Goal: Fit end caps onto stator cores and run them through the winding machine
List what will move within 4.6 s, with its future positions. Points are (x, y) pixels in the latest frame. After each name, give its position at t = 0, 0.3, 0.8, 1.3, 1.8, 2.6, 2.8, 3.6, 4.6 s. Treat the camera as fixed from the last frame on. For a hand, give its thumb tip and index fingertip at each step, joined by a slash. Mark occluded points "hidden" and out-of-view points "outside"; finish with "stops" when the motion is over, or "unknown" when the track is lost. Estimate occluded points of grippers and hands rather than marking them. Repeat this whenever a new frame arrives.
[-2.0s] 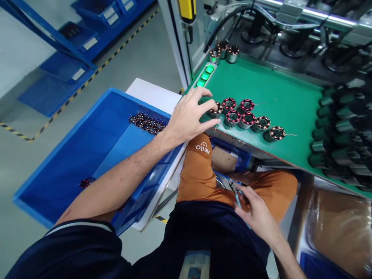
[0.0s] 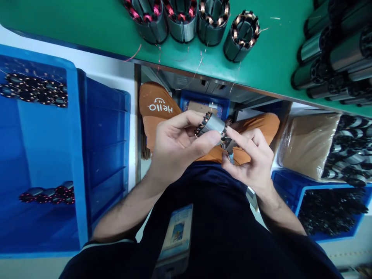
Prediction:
blue-handled wire cutters: (228, 147) (233, 146) (232, 138) (220, 141) (209, 142) (224, 151) (233, 146) (244, 157) (237, 146)
copper-wound stator: (212, 128) (219, 127) (166, 121) (60, 122) (98, 108) hidden hidden hidden hidden
red-wound stator: (148, 19) (148, 19) (148, 19) (148, 19) (148, 19) hidden hidden (217, 147) (226, 124)
left hand: (228, 132)/(211, 134) (237, 127)/(221, 132) (169, 121)/(168, 123) (75, 125)/(71, 123) (104, 114)/(103, 110) (173, 2)/outside unknown
right hand: (228, 152)/(222, 129) (227, 148)/(227, 124) (223, 148)/(223, 123) (216, 152)/(216, 133) (206, 153)/(206, 138) (221, 158)/(218, 151) (229, 154)/(223, 136) (236, 166)/(229, 137) (233, 148)/(233, 125)

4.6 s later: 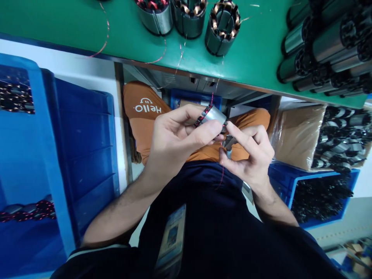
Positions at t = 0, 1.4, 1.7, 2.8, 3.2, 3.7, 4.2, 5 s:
blue-handled wire cutters: (228, 144) hidden hidden (218, 153) (230, 153) (228, 154) (230, 149) (225, 144)
red-wound stator: (212, 122) outside (8, 202) hidden hidden hidden hidden hidden
red-wound stator: hidden hidden hidden outside (193, 135) (193, 143) (189, 141) (208, 128)
left hand: (230, 124)/(220, 128) (2, 199)/(3, 200) (37, 190)/(14, 202) outside (215, 137)/(203, 143) (215, 152)/(213, 145) (220, 154)/(205, 143) (239, 129)/(208, 138)

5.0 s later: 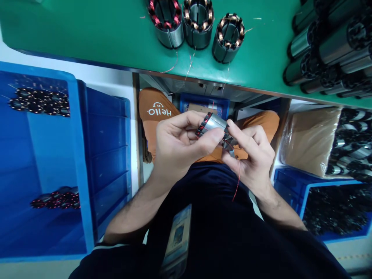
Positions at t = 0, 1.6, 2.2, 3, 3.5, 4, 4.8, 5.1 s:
blue-handled wire cutters: (230, 145) (200, 140) (228, 146) (234, 152) (235, 152) (242, 141) (235, 141) (230, 137)
red-wound stator: (212, 129) (20, 190) hidden hidden hidden hidden hidden hidden
red-wound stator: (167, 22) hidden (164, 16) (202, 141) (203, 142) (203, 124) (216, 125) (97, 118)
left hand: (240, 130)/(213, 139) (45, 188)/(34, 182) (188, 34)/(173, 15) (226, 152)/(213, 148) (226, 155)/(214, 151) (220, 134)/(204, 130) (230, 132)/(217, 130) (93, 131)/(90, 128)
right hand: (224, 146)/(220, 124) (194, 154)/(199, 134) (230, 147)/(214, 141) (230, 163)/(218, 131) (231, 161)/(215, 132) (232, 151)/(228, 121) (226, 145)/(224, 120) (226, 145)/(220, 122)

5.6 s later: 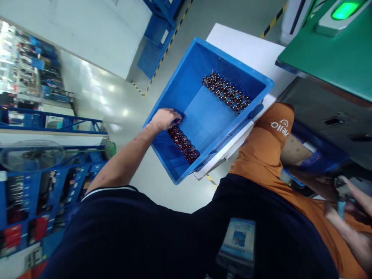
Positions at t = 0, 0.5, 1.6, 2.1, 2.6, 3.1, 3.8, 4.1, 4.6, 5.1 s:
blue-handled wire cutters: (357, 210) (325, 197) outside outside outside outside outside outside outside (367, 224)
red-wound stator: hidden hidden outside outside outside outside outside (336, 149) (182, 124) (177, 126)
left hand: (181, 124)/(181, 120) (180, 126)/(179, 122) outside outside outside unknown

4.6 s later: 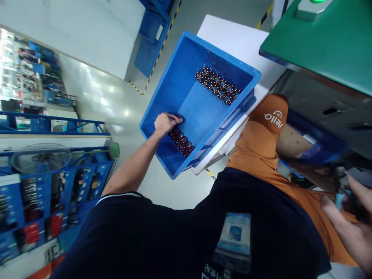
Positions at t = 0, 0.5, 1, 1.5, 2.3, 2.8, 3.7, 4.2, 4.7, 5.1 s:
blue-handled wire cutters: (370, 210) (351, 208) (334, 206) outside outside outside outside (338, 196) (324, 187) (304, 185)
copper-wound stator: outside outside outside outside outside outside outside (206, 105) (227, 109) hidden
left hand: (181, 120)/(177, 120) (181, 121)/(172, 124) outside outside outside outside outside (212, 113)/(207, 110) (227, 118)/(229, 117) (224, 107)/(231, 104)

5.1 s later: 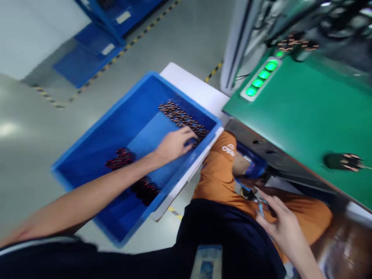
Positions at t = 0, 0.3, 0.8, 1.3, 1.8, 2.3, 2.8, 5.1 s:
blue-handled wire cutters: (260, 204) (258, 206) (306, 233) (301, 226) (303, 217) (298, 220) (296, 214) (291, 113)
copper-wound stator: (344, 162) (344, 162) (349, 209) (322, 217) (315, 203) (336, 212) (322, 203) hidden
left hand: (192, 142)/(197, 139) (332, 175)/(365, 150) (352, 217)/(352, 218) (336, 233)/(330, 228) (333, 222)/(311, 208) (366, 225)/(327, 213) (352, 213)/(314, 203) unknown
right hand: (257, 208)/(254, 192) (263, 214)/(259, 192) (316, 243)/(315, 216) (307, 235)/(314, 206) (306, 227)/(307, 201) (304, 220)/(321, 204) (300, 218)/(307, 196) outside

